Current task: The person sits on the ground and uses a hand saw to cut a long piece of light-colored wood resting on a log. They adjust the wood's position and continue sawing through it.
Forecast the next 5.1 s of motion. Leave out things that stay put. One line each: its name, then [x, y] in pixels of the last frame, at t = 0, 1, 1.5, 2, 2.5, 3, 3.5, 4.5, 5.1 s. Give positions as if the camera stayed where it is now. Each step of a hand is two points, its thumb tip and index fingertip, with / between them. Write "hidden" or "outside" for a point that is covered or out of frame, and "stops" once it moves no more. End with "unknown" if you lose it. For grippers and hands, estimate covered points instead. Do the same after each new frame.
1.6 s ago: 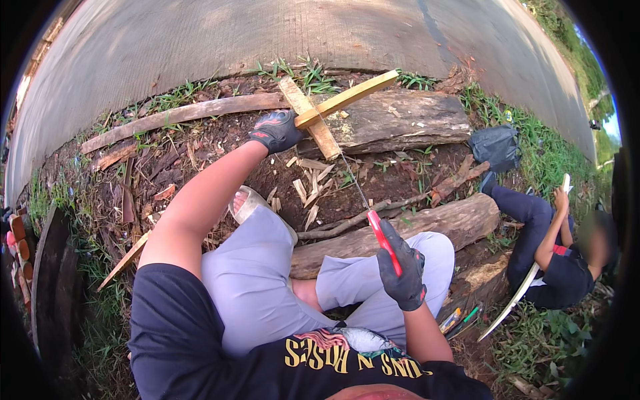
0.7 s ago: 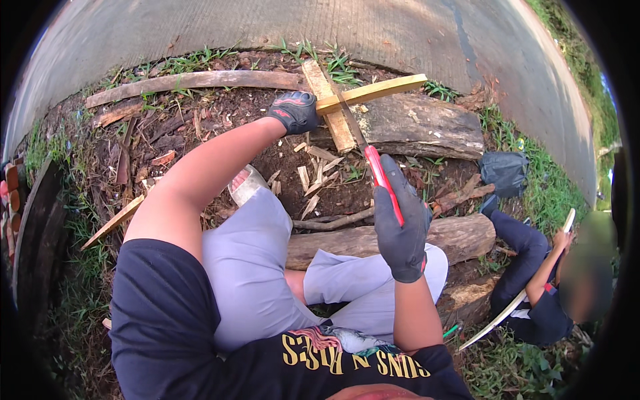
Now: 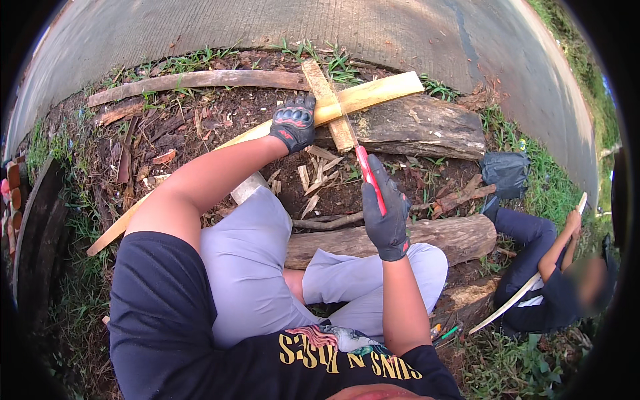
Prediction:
red-handled hand saw: [358, 145] [343, 104] [364, 152] [377, 149] [398, 154] [374, 134] [334, 67] [423, 208] [337, 90]
long light-colored wood strip: [260, 131] [254, 132] [254, 130] [260, 133] [265, 129] [259, 116] [246, 120] [258, 124] [248, 136]
left hand: [310, 118]/[311, 101] [311, 124]/[312, 106] [312, 127]/[314, 106] [308, 125]/[313, 105] [309, 119]/[311, 102] [318, 106]/[306, 97] [317, 105]/[305, 96] [315, 109]/[310, 101] [318, 120]/[313, 105]
right hand: [367, 186]/[373, 159] [362, 143]/[364, 118] [385, 202]/[388, 175] [409, 202]/[409, 175] [432, 201]/[434, 174] [402, 199]/[408, 170] [361, 102]/[362, 79] [445, 289]/[454, 258] [361, 126]/[362, 105]

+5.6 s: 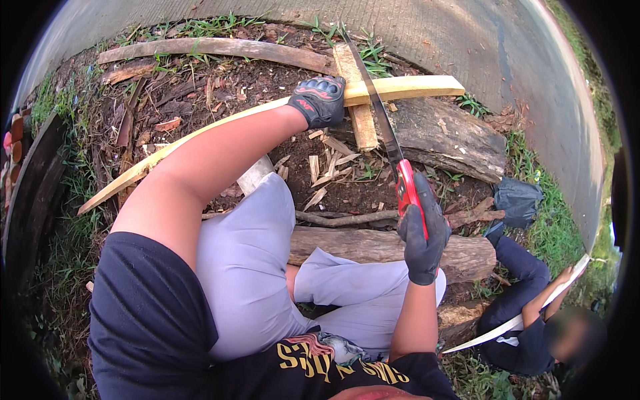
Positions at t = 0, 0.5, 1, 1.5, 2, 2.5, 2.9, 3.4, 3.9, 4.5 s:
red-handled hand saw: [392, 146] [373, 95] [393, 150] [372, 92] [407, 185] [365, 70] [398, 172] [368, 78] [400, 183] [392, 149]
right hand: [414, 205]/[422, 177] [399, 140]/[401, 113] [413, 207]/[419, 181] [400, 134]/[402, 111] [426, 247]/[434, 217] [384, 99]/[386, 79] [417, 235]/[426, 206] [391, 114]/[393, 92] [413, 248]/[419, 222] [418, 208]/[426, 176]

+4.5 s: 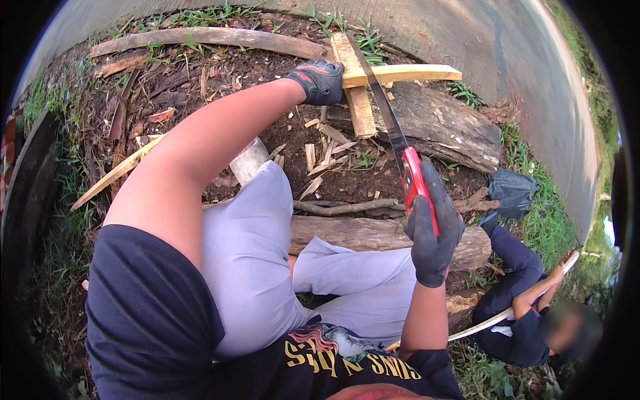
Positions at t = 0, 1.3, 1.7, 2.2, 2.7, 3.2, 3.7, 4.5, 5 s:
red-handled hand saw: [397, 138] [367, 54] [400, 159] [378, 78] [395, 145] [383, 69] [380, 86] [390, 111] [400, 155]
long light-colored wood strip: [262, 94] [265, 96] [261, 97] [266, 95] [265, 91] [270, 84] [279, 81] [267, 94] [265, 97]
left hand: [338, 90]/[336, 77] [345, 98]/[346, 82] [343, 99]/[341, 80] [344, 98]/[343, 81] [344, 89]/[341, 79] [333, 80]/[331, 70] [352, 80]/[332, 76] [344, 92]/[342, 78] [338, 99]/[337, 78]
right hand: [422, 197]/[430, 165] [381, 82]/[383, 60] [413, 218]/[422, 191] [398, 117]/[402, 94] [413, 205]/[420, 176] [413, 107]/[413, 83] [391, 138]/[401, 114] [412, 166]/[416, 141] [420, 209]/[426, 181]

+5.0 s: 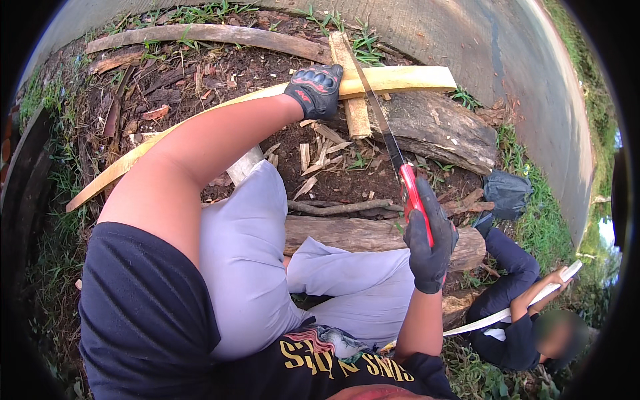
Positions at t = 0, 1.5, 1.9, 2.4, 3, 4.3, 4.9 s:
red-handled hand saw: [395, 155] [378, 94] [409, 189] [360, 53] [399, 155] [408, 171] [373, 82]
right hand: [415, 210]/[421, 182] [403, 143]/[405, 119] [426, 255]/[435, 226] [363, 97]/[382, 67] [411, 212]/[424, 184] [421, 232]/[437, 203] [385, 131]/[396, 106]

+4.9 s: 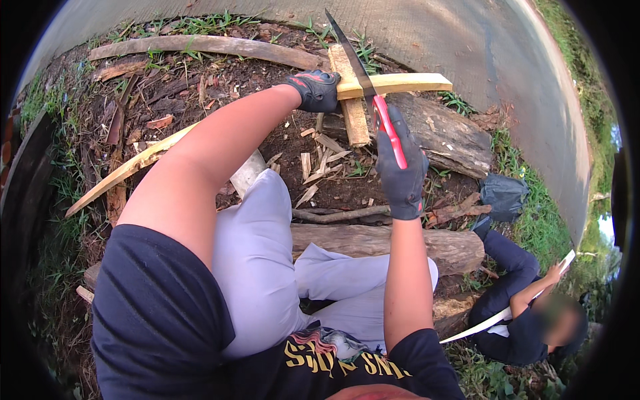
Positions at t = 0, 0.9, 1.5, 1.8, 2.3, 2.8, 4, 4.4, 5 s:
red-handled hand saw: [369, 92] [360, 67] [396, 154] [356, 59] [408, 196] [377, 106] [387, 153] [395, 152] [412, 198]
long light-colored wood strip: [258, 103] [262, 104] [259, 103] [263, 104] [258, 106] [261, 107] [262, 113] [273, 107] [268, 106]
left hand: [338, 104]/[334, 86] [337, 103]/[335, 87] [335, 102]/[332, 87] [340, 104]/[337, 89] [336, 101]/[334, 87] [338, 105]/[334, 88] [339, 111]/[340, 93] stops
right hand: [382, 138]/[392, 114] [373, 109]/[384, 85] [414, 212]/[427, 182] [371, 89]/[378, 67] [418, 257]/[433, 232] [395, 156]/[404, 128] [392, 206]/[407, 180] [402, 202]/[415, 178] [413, 260]/[430, 231]

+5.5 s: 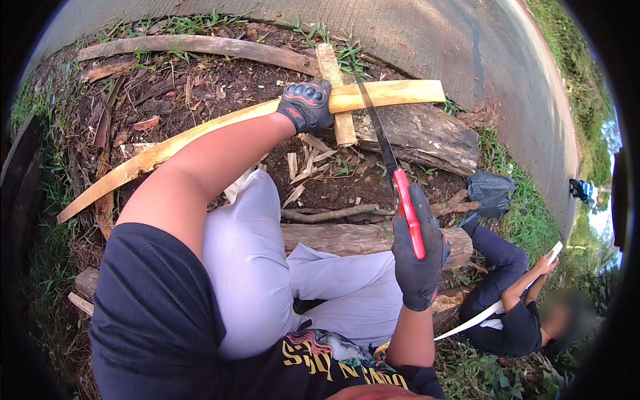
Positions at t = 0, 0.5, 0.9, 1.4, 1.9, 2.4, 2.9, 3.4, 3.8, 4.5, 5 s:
red-handled hand saw: [390, 162] [366, 78] [404, 185] [348, 51] [402, 190] [354, 61] [403, 194] [351, 55] [384, 134] [358, 63] [396, 191]
right hand: [401, 217]/[415, 185] [384, 112]/[392, 92] [419, 242]/[429, 212] [364, 74]/[368, 59] [417, 249]/[425, 221] [371, 75]/[376, 60] [417, 255]/[426, 229] [367, 78]/[371, 61] [400, 180]/[407, 156] [375, 100]/[379, 80] [406, 252]/[414, 229]

